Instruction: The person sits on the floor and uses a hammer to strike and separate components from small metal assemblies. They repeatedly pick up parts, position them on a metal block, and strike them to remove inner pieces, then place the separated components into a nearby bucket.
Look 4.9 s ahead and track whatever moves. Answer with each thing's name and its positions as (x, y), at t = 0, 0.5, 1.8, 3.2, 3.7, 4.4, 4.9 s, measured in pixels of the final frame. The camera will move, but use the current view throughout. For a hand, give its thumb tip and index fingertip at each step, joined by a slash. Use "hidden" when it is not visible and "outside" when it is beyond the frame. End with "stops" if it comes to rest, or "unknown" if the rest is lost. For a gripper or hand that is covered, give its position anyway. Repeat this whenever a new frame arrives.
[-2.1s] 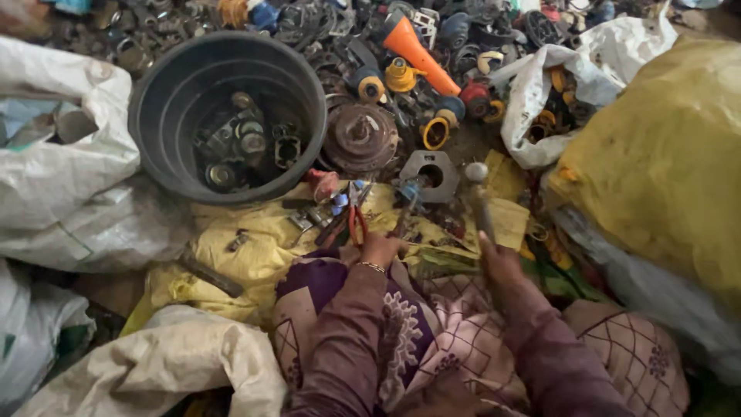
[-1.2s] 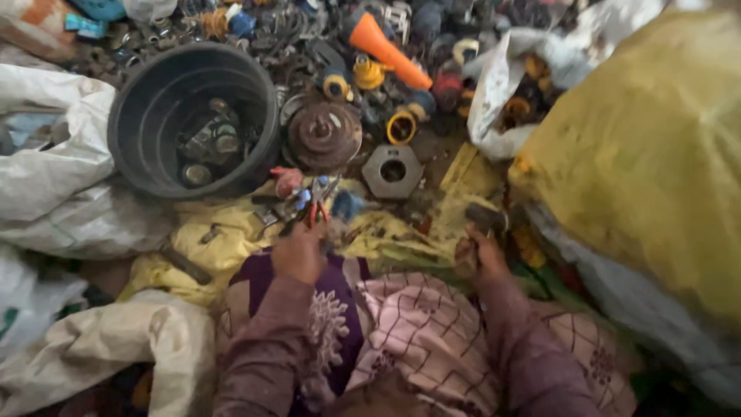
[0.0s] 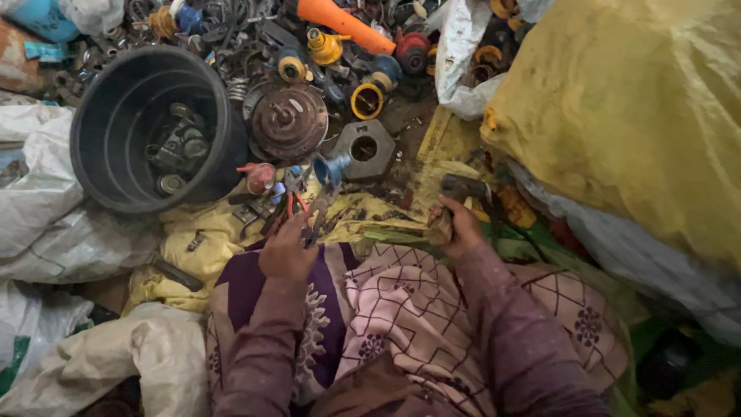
hammer with wooden handle: (454, 200) (456, 200) (461, 201) (464, 202) (471, 203) stops
blue metal regulator body: (331, 169) (385, 201) (321, 132) (374, 183) (382, 192) stops
worn red-handled gripping pliers: (316, 212) (361, 229) (307, 192) (355, 216) (370, 225) stops
left hand: (312, 241)/(306, 211) (349, 254)/(354, 224) (303, 218)/(291, 199) (350, 243)/(346, 209) (357, 248)/(352, 234) (368, 244)/(355, 238) (372, 245)/(366, 238)
right hand: (442, 196)/(439, 200) (447, 195)/(445, 201) (450, 199)/(450, 208) (456, 201)/(456, 208) (467, 200)/(461, 198) (464, 203)/(457, 213) (467, 207)/(460, 216)

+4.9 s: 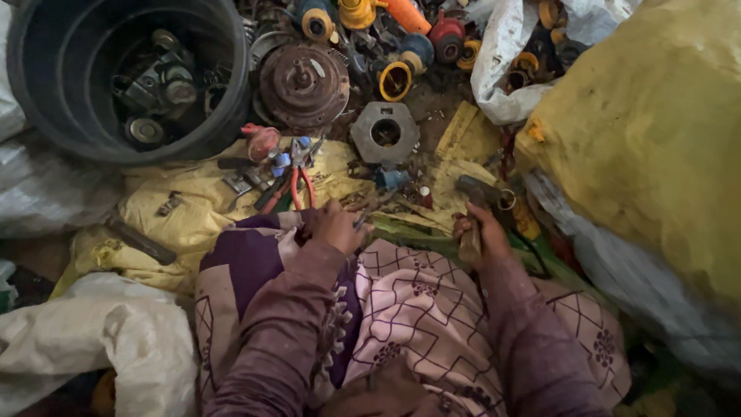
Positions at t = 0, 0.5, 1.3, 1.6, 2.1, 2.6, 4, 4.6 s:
hammer with wooden handle: (475, 206) (480, 202) (483, 205) (482, 202) (499, 157) (422, 164) (467, 158) (399, 159)
blue metal regulator body: (391, 181) (395, 181) (394, 180) (402, 178) (401, 181) (399, 183) (347, 163) (346, 154)
worn red-handled gripping pliers: (366, 208) (367, 207) (364, 203) (371, 199) (368, 199) (365, 200) (332, 191) (324, 183)
left hand: (370, 231)/(363, 222) (362, 226)/(349, 216) (348, 222)/(341, 213) (352, 215)/(345, 206) (350, 217)/(335, 205) (352, 219)/(337, 211) (318, 193)/(311, 177) (316, 211)/(304, 183)
right hand: (472, 205)/(461, 213) (485, 199)/(471, 206) (475, 207)/(471, 214) (474, 206)/(470, 211) (484, 218)/(494, 201) (440, 205)/(455, 208) (455, 203)/(464, 198) (410, 202)/(421, 211)

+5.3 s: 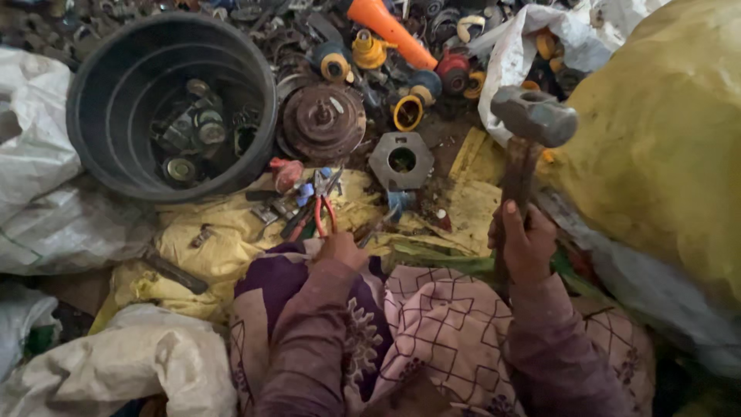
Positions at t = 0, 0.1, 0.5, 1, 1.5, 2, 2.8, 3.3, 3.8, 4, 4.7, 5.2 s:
hammer with wooden handle: (526, 151) (525, 154) (628, 161) (408, 191) (420, 212) (521, 154) (551, 163) (517, 122) (424, 179) (454, 150) (416, 192) (665, 170)
blue metal regulator body: (399, 203) (403, 203) (410, 199) (401, 206) (404, 202) (406, 198) (413, 196) stops
worn red-handled gripping pliers: (374, 228) (376, 229) (387, 224) (378, 228) (385, 226) (386, 225) (391, 221) (395, 220) stops
left hand: (359, 249)/(353, 244) (364, 249)/(356, 242) (385, 248)/(371, 244) (382, 247)/(362, 241) (381, 243)/(369, 241) (387, 246)/(367, 237) (390, 244)/(371, 234) (386, 240)/(377, 235) (390, 240)/(382, 234) (388, 241)/(375, 234) (391, 243)/(376, 238) (387, 244)/(379, 239)
right hand: (510, 205)/(499, 216) (510, 208)/(499, 218) (561, 227)/(540, 218) (426, 226)/(440, 231) (435, 239)/(452, 236) (488, 205)/(503, 195) (494, 197)/(492, 199) (499, 181)/(500, 196) (431, 214)/(446, 224) (461, 192)/(459, 214) (431, 222)/(447, 226) (540, 199)/(532, 187)

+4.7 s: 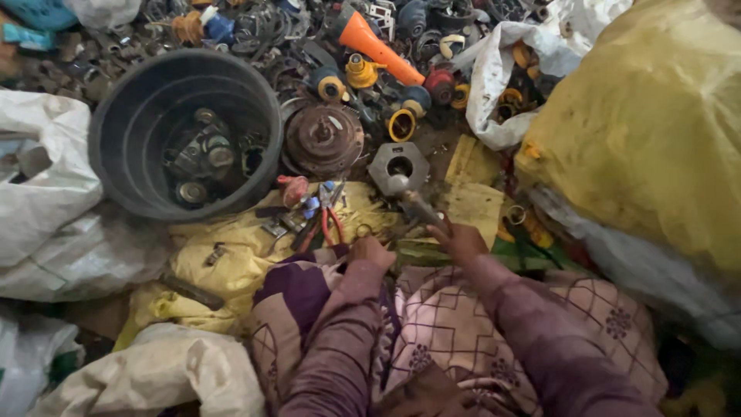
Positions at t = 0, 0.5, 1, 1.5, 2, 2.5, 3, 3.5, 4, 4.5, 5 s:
hammer with wooden handle: (412, 202) (633, 162) (425, 191) (427, 211) (512, 162) (482, 182) (425, 199) (483, 183) (472, 180) (474, 232) (465, 241)
blue metal regulator body: (413, 206) (413, 206) (411, 207) (408, 204) (405, 200) (393, 207) (391, 212) (389, 212) (401, 206) (424, 255) (421, 280)
worn red-handled gripping pliers: (395, 233) (396, 234) (396, 233) (402, 232) (382, 229) (376, 232) (369, 236) (369, 234) (374, 236) (405, 279) (377, 269)
left hand: (392, 252)/(378, 248) (389, 253)/(381, 249) (391, 253)/(380, 247) (397, 252)/(386, 247) (366, 246)/(361, 240) (361, 244)/(360, 241) (359, 254)/(348, 243) (360, 258)/(353, 249) (365, 260)/(358, 240) (401, 299)/(390, 274) (348, 261)/(337, 260)
right hand: (429, 229)/(444, 232) (526, 196)/(519, 187) (441, 226)/(460, 231) (450, 232)/(463, 236) (508, 207)/(504, 224) (483, 222)/(480, 231) (436, 229)/(450, 241) (462, 214)/(467, 209) (474, 233)/(482, 237) (473, 211)/(481, 205) (458, 224)/(460, 220)

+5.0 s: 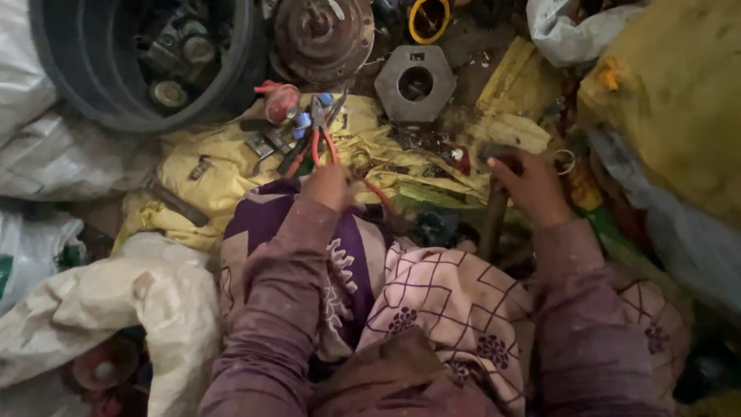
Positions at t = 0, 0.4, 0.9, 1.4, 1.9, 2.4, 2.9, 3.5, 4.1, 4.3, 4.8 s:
blue metal regulator body: (434, 226) (434, 226) (434, 226) (434, 226) (434, 226) (434, 226) (434, 226) (434, 226) (434, 226) (434, 226) (447, 151)
left hand: (357, 188)/(346, 184) (366, 159)/(367, 148) (314, 113)/(314, 119) (353, 169)/(352, 163) (345, 137)/(347, 130) (376, 129)/(375, 114) (377, 138)/(376, 129) (391, 143)/(386, 142) (391, 148)/(384, 131) (412, 191)/(421, 173) (411, 168)/(418, 158)
right hand: (491, 165)/(497, 158) (486, 173)/(496, 169) (482, 177)/(489, 172) (476, 179)/(483, 173) (470, 180)/(478, 169) (461, 186)/(471, 171) (460, 187)/(469, 179) (458, 186)/(467, 178) (465, 186)/(474, 176) (492, 165)/(507, 167) (492, 157)/(498, 155)

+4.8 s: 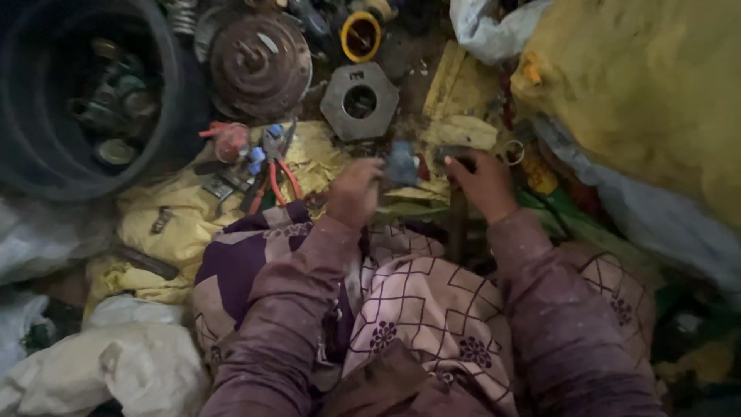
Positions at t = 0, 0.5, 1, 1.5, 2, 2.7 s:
blue metal regulator body: (399, 164) (228, 224) outside hidden hidden hidden
left hand: (372, 184)/(376, 174) (210, 225)/(194, 228) outside (184, 375)/(164, 366) (350, 162)/(353, 153) (383, 148)/(386, 138)
right hand: (447, 160)/(453, 157) (448, 140)/(448, 140) (433, 134)/(439, 135) (445, 143)/(448, 135) (482, 101)/(485, 95) (461, 119)/(467, 107)

